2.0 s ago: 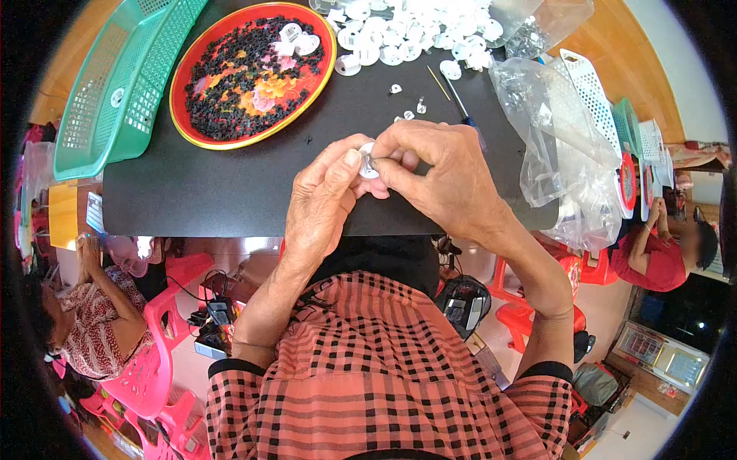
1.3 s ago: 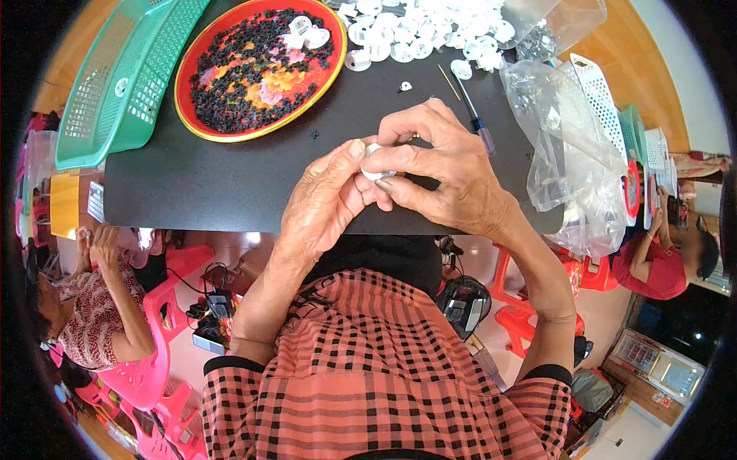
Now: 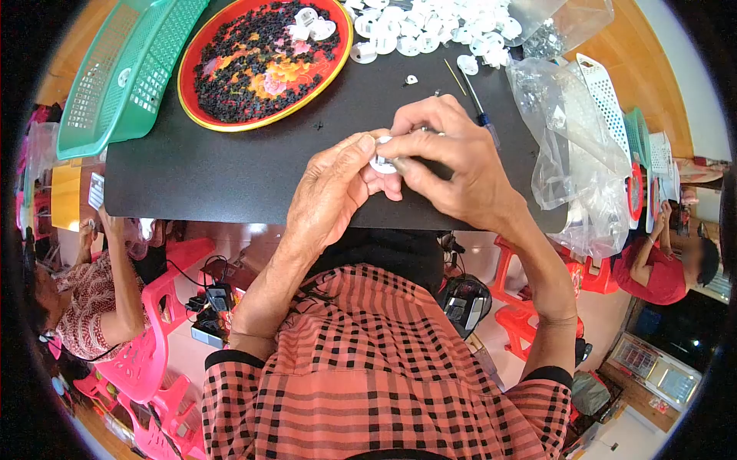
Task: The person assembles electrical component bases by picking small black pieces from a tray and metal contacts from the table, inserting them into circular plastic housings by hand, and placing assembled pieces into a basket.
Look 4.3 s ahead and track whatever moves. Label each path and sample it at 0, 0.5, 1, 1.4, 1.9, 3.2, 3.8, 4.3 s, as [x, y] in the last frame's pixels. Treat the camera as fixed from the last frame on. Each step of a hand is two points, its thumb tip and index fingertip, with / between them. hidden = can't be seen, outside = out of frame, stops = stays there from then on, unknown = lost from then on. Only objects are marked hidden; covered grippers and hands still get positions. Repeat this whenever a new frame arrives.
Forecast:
white round plastic housing: [385, 155] [387, 155] [393, 158] [392, 159] [397, 160] [412, 166] stops
left hand: [361, 136]/[397, 139] [353, 132]/[395, 137] [372, 151]/[404, 142] [372, 147]/[403, 139] [376, 146]/[406, 143] [391, 153]/[414, 146] [385, 153]/[416, 147] [392, 149]/[416, 145]
right hand: [402, 168]/[397, 149] [398, 183]/[396, 161] [410, 180]/[414, 140] [395, 171]/[393, 137] [396, 172]/[395, 137] [401, 180]/[412, 144] [403, 184]/[411, 147] [402, 173]/[413, 142]

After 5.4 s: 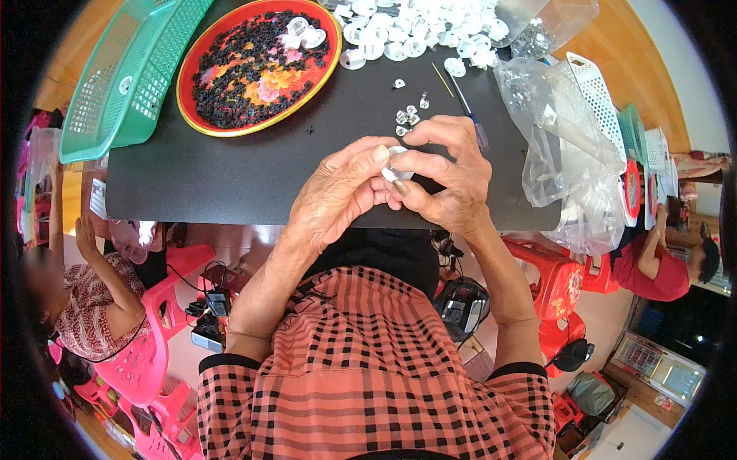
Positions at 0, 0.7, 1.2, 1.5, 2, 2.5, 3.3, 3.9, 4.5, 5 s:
white round plastic housing: [396, 164] [389, 160] [384, 159] [391, 163] [400, 161] [283, 132] [362, 160] stops
left hand: [375, 146]/[402, 146] [361, 137]/[394, 143] [355, 134]/[396, 143] [365, 136]/[400, 147] [375, 148]/[403, 144] [241, 129]/[294, 112] [336, 146]/[367, 143] [338, 146]/[370, 143] [341, 153]/[376, 148] [344, 154]/[376, 154]
right hand: [395, 176]/[400, 155] [414, 154]/[417, 136] [408, 157]/[411, 137] [390, 179]/[398, 133] [391, 171]/[398, 134] [395, 176]/[410, 127] [408, 158]/[401, 136] [347, 87]/[327, 71] [266, 67]/[261, 60] [256, 90]/[250, 81]

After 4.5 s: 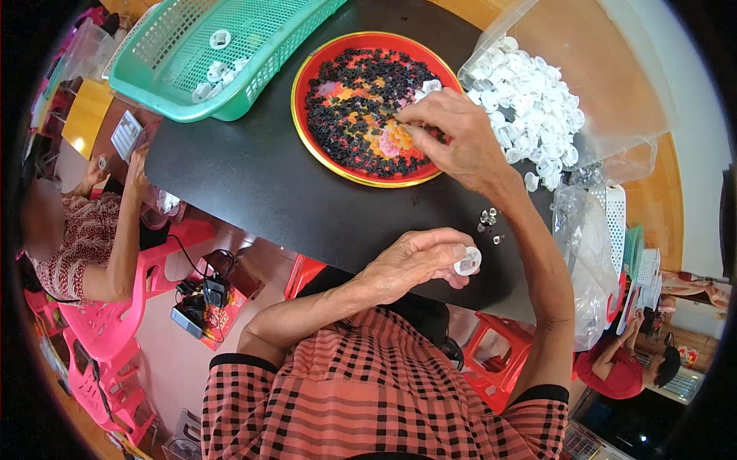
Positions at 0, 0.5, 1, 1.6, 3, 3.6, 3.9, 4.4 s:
white round plastic housing: [468, 261] [467, 263] [468, 264] [468, 264] [455, 243] stops
left hand: [457, 248]/[476, 248] [460, 251]/[475, 254] [460, 251]/[478, 252] [461, 253]/[476, 254] [441, 218]/[464, 232] [445, 221]/[464, 243] stops
right hand: [414, 132]/[410, 120] [387, 142]/[382, 129] [383, 138]/[390, 133] [383, 143]/[378, 130] [471, 245]/[469, 238] stops

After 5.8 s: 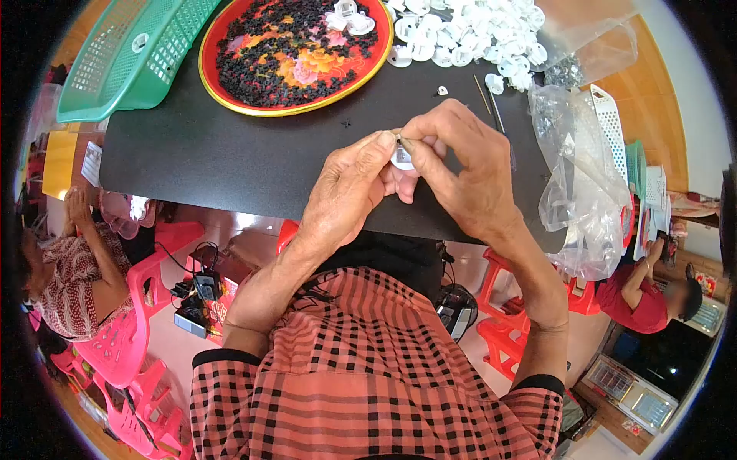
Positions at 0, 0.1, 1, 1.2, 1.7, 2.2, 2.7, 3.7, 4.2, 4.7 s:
white round plastic housing: [404, 154] [403, 156] [401, 150] [399, 152] [401, 154] [409, 157] [408, 153] [408, 168] [411, 177] [406, 163]
small black plastic piece: [398, 140] [398, 143] hidden hidden [397, 144] [406, 149] [408, 144] [412, 161] [416, 173] [410, 159]
left hand: [380, 135]/[416, 156] [378, 132]/[413, 154] [374, 126]/[405, 151] [372, 128]/[403, 152] [373, 129]/[411, 152] [385, 133]/[415, 157] [380, 136]/[419, 150] [387, 145]/[414, 154] [396, 154]/[422, 165] [384, 139]/[415, 150]
right hand: [418, 147]/[418, 141] [414, 149]/[416, 140] [403, 169]/[405, 134] [405, 167]/[402, 137] [409, 170]/[410, 139] [406, 183]/[413, 138] [394, 169]/[410, 131] [412, 188]/[426, 156] [410, 200]/[431, 168] [411, 190]/[420, 158]

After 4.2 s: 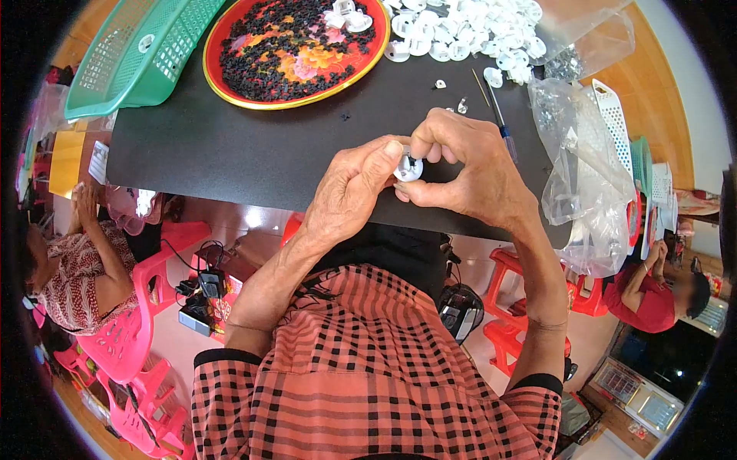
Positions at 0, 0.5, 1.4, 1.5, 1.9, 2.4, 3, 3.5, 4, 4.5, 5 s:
white round plastic housing: [408, 166] [402, 152] [400, 149] [399, 149] [415, 172] [405, 153] [406, 154] [415, 159] [418, 163] [418, 163] [411, 165]
small black plastic piece: [412, 161] [406, 148] [405, 147] [404, 147] [407, 149] [410, 152] [413, 154] [419, 153] [422, 156] [423, 158] [416, 162]
left hand: [392, 142]/[419, 154] [380, 128]/[413, 140] [379, 124]/[415, 138] [378, 122]/[414, 136] [412, 154]/[422, 159] [384, 126]/[418, 144] [388, 125]/[422, 146] [399, 139]/[424, 142] [406, 142]/[426, 143] [403, 138]/[432, 151] [398, 137]/[426, 154]
right hand: [407, 188]/[426, 156] [408, 179]/[415, 146] [412, 174]/[415, 146] [411, 171]/[415, 144] [428, 177]/[428, 159] [433, 171]/[433, 148] [433, 171]/[433, 148] [437, 173]/[437, 151] [439, 172]/[437, 153] [431, 177]/[440, 158] [421, 175]/[430, 162]

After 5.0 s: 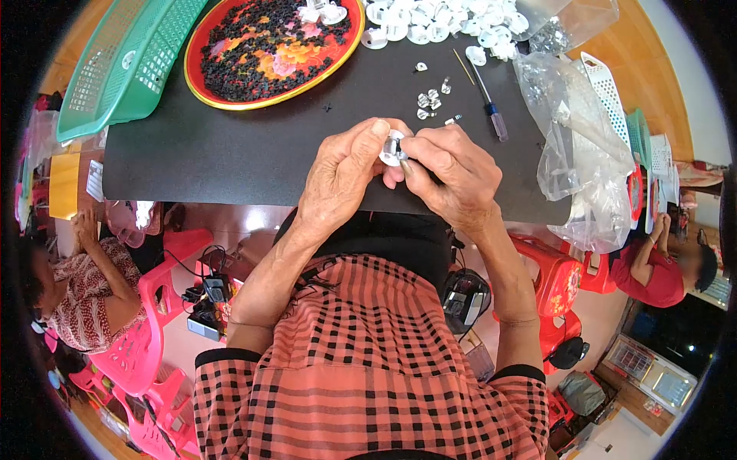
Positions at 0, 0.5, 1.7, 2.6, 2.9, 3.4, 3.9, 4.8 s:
white round plastic housing: [394, 148] [395, 148] [402, 158] [388, 145] [386, 144] [385, 146] [117, 51] hidden
left hand: [377, 122]/[409, 137] [378, 121]/[406, 139] [397, 137]/[412, 144] [368, 117]/[403, 135] [364, 118]/[397, 134] [364, 117]/[394, 129] [88, 56]/[111, 29] [369, 165]/[377, 150]
right hand: [406, 159]/[412, 144] [399, 165]/[411, 141] [405, 171]/[416, 148] [396, 164]/[398, 134] [401, 165]/[394, 132] [397, 165]/[393, 135] [401, 167]/[405, 135] [409, 55]/[399, 35]

